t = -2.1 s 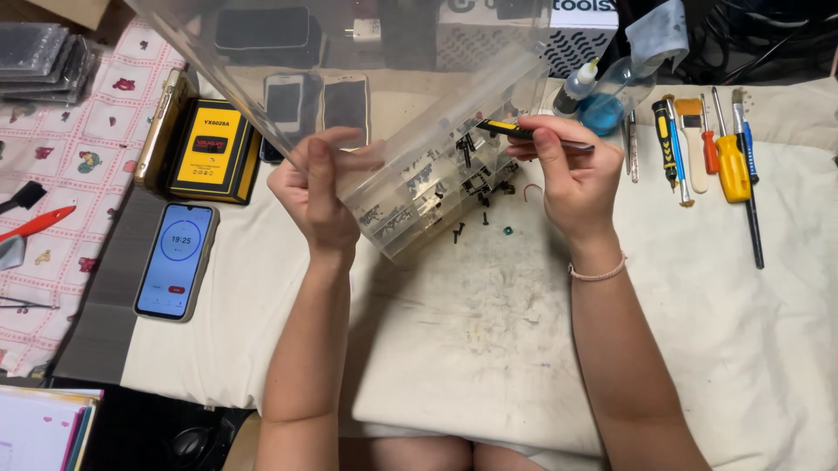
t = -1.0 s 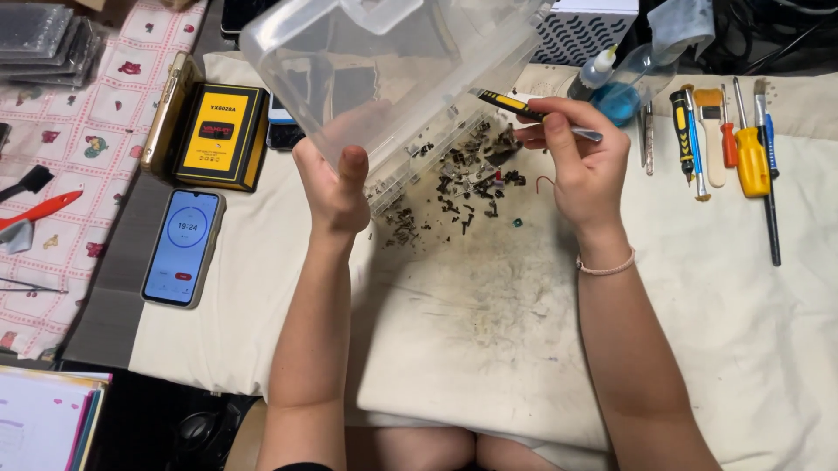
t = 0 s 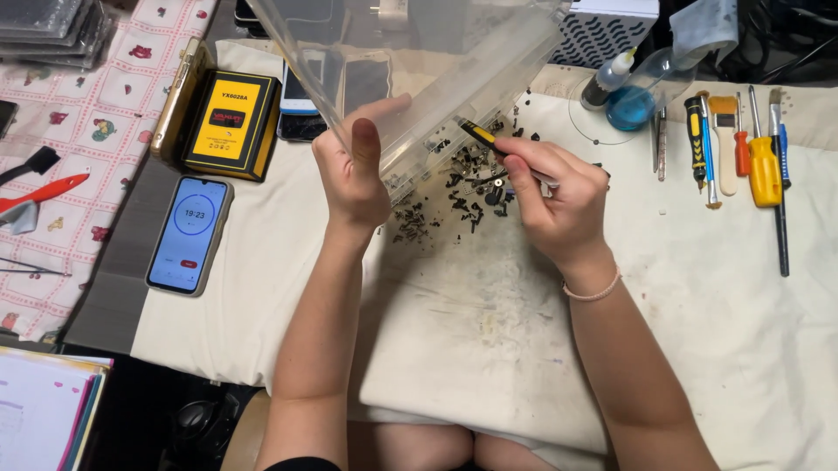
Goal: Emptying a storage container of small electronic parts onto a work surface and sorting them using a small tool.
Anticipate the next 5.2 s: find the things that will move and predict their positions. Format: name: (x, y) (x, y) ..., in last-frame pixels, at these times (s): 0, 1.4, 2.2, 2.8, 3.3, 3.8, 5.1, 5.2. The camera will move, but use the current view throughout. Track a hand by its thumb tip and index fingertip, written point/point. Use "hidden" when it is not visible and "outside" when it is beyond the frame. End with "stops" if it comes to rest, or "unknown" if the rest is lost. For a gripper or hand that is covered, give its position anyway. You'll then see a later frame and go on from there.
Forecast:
clear plastic compartment box: (419, 79) (430, 95) (430, 88) (426, 88) (431, 89) (433, 89) (429, 99) (425, 98)
yellow and black pry tool: (504, 150) (523, 163) (492, 172) (520, 194) (465, 183) (460, 184) (472, 184) (485, 182)
left hand: (353, 129)/(404, 106) (366, 129)/(413, 117) (366, 128)/(409, 106) (359, 122)/(409, 106) (369, 126)/(407, 81) (371, 128)/(410, 85) stops
right hand: (514, 152)/(500, 144) (540, 150)/(520, 154) (507, 167)/(489, 163) (534, 185)/(511, 183) (475, 185)/(462, 177) (469, 183)/(457, 175) (490, 169)/(469, 175) (505, 164)/(483, 174)

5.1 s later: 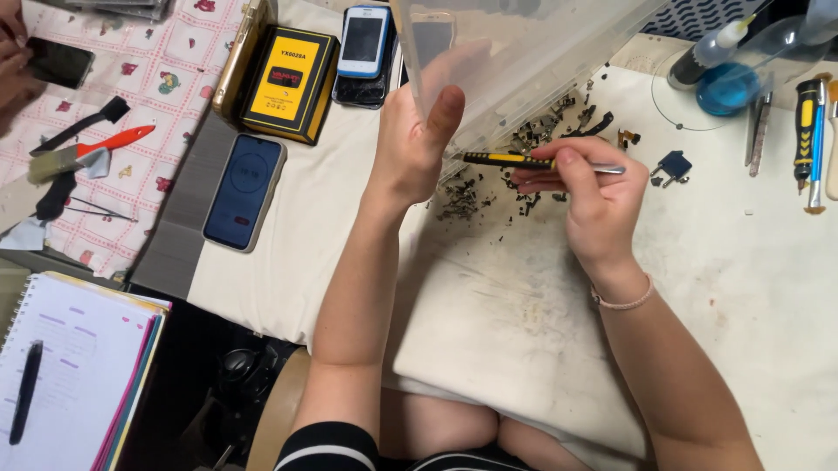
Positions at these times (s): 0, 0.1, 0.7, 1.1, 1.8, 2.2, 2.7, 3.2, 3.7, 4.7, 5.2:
clear plastic compartment box: (508, 63) (503, 62) (509, 62) (507, 61) (499, 74) (499, 75) (499, 77) (500, 79) (500, 77) (507, 73) (507, 55)
yellow and black pry tool: (537, 162) (552, 162) (544, 153) (557, 150) (548, 174) (508, 162) (521, 156) (518, 171) (524, 179) (558, 143) (573, 156)
left hand: (452, 88)/(482, 49) (451, 88)/(482, 48) (446, 90)/(483, 51) (446, 89)/(481, 46) (448, 87)/(478, 46) (449, 88)/(477, 47) (450, 87)/(480, 49) (449, 90)/(480, 52) (449, 91)/(482, 51) (453, 98)/(479, 89) (446, 93)/(480, 67)
right hand: (560, 147)/(535, 153) (578, 142)/(551, 152) (569, 143)/(544, 148) (587, 144)/(562, 148) (575, 168)/(546, 163) (519, 161)/(498, 152) (543, 153)/(517, 149) (543, 160)/(518, 164) (556, 168)/(536, 172) (580, 146)/(562, 141) (606, 154)/(585, 151)

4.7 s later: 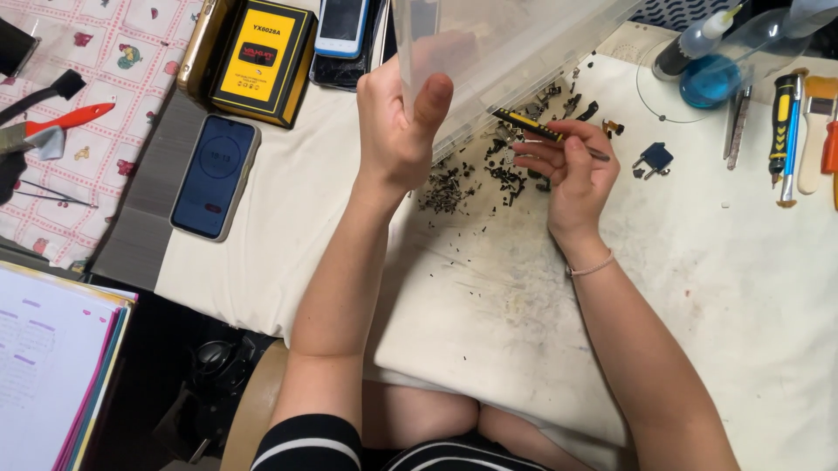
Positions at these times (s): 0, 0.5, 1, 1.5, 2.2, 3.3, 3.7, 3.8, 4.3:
clear plastic compartment box: (498, 55) (498, 36) (503, 37) (500, 38) (500, 41) (487, 47) stops
yellow and black pry tool: (547, 132) (561, 146) (595, 101) (611, 123) (628, 128) (613, 112) (612, 109) (612, 100) (628, 123)
left hand: (441, 80)/(468, 72) (434, 74)/(469, 49) (441, 74)/(471, 66) (442, 75)/(460, 88) (444, 72)/(458, 89) (442, 74)/(467, 43) stops
right hand: (569, 136)/(551, 130) (595, 144)/(573, 141) (615, 101)/(601, 97) (640, 122)/(623, 119) (655, 131)/(629, 127) (634, 112)/(615, 108) (635, 103)/(612, 101) (627, 98)/(610, 90) (648, 118)/(622, 119)

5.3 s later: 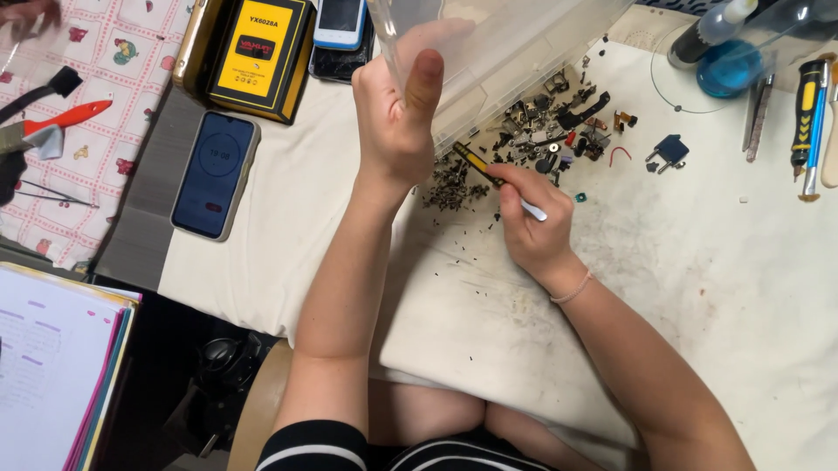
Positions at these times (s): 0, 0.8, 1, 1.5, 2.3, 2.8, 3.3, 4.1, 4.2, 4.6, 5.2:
clear plastic compartment box: (491, 52) (490, 54) (488, 54) (492, 55) (482, 63) (453, 59) (445, 66) (416, 59) (417, 58) (438, 65) (434, 64)
yellow and black pry tool: (498, 179) (505, 194) (507, 186) (514, 195) (492, 190) (476, 169) (460, 165) (550, 158) (579, 151) (612, 116) (621, 132)
left hand: (428, 56)/(466, 32) (424, 53)/(466, 35) (427, 53)/(469, 38) (425, 60)/(466, 47) (410, 70)/(434, 38) (366, 64)/(396, 39) (348, 87)/(339, 59) (317, 71)/(353, 42) (313, 69)/(355, 41) (331, 69)/(379, 52) (333, 72)/(373, 42)
right hand: (504, 186)/(489, 171) (523, 186)/(498, 187) (521, 181)/(500, 176) (532, 180)/(512, 186) (496, 185)/(483, 184) (478, 172)/(467, 162) (465, 176)/(454, 156) (565, 166)/(545, 152) (591, 159)/(572, 146) (629, 115)/(613, 104) (640, 129)/(620, 125)

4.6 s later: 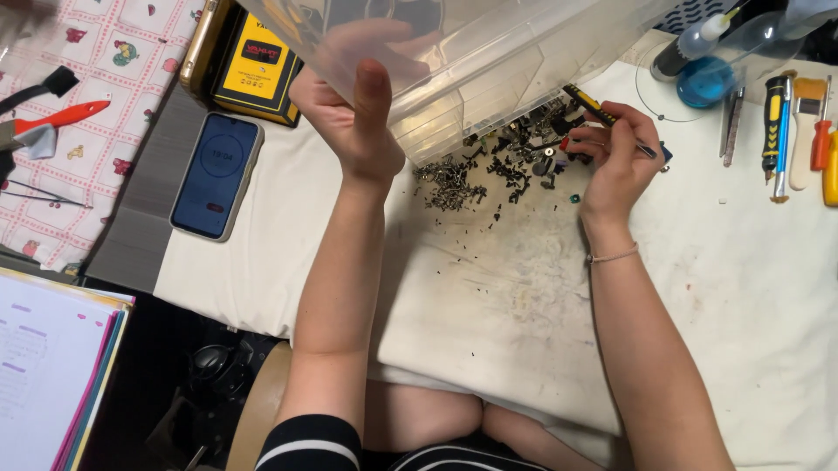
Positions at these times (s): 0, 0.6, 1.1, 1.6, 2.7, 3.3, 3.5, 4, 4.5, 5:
yellow and black pry tool: (606, 119) (615, 134) (570, 132) (574, 139) (567, 131) (560, 169) (536, 158) (507, 164) (509, 169) (519, 170)
left hand: (371, 58)/(406, 47) (372, 61)/(400, 38) (377, 60)/(410, 42) (384, 57)/(411, 34) (385, 58)/(404, 35) (378, 57)/(387, 82) (380, 59)/(390, 83) (384, 64)/(401, 64) (388, 65)/(404, 59) (399, 77)/(413, 53)
right hand: (622, 118)/(607, 108) (633, 130)/(614, 127) (576, 132)/(564, 121) (585, 136)/(571, 130) (572, 134)/(564, 123) (572, 161)/(553, 159) (543, 155)/(530, 152) (518, 163)/(507, 157) (521, 167)/(506, 165) (528, 164)/(511, 160)

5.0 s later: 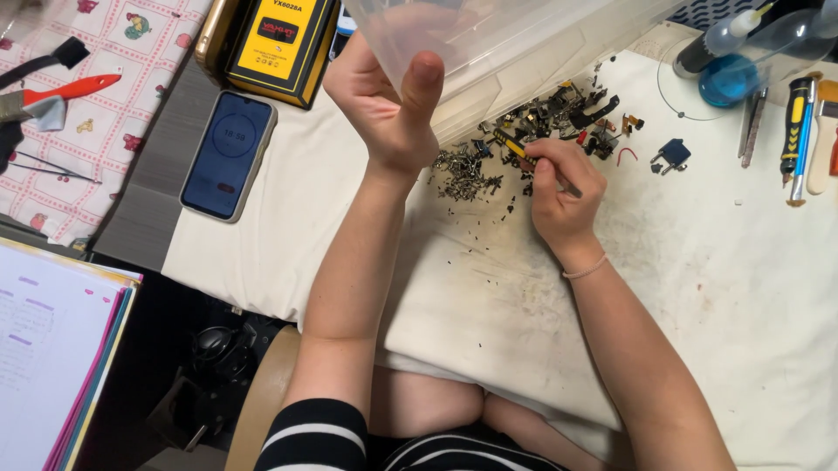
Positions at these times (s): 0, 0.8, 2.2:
clear plastic compartment box: (504, 52) (466, 45) (543, 15)
yellow and black pry tool: (534, 162) (540, 165) (705, 229)
left hand: (431, 56)/(442, 34) (401, 51)/(415, 45) (347, 32)/outside
right hand: (545, 156)/(527, 152) (558, 171)/(534, 164) (717, 144)/(672, 120)

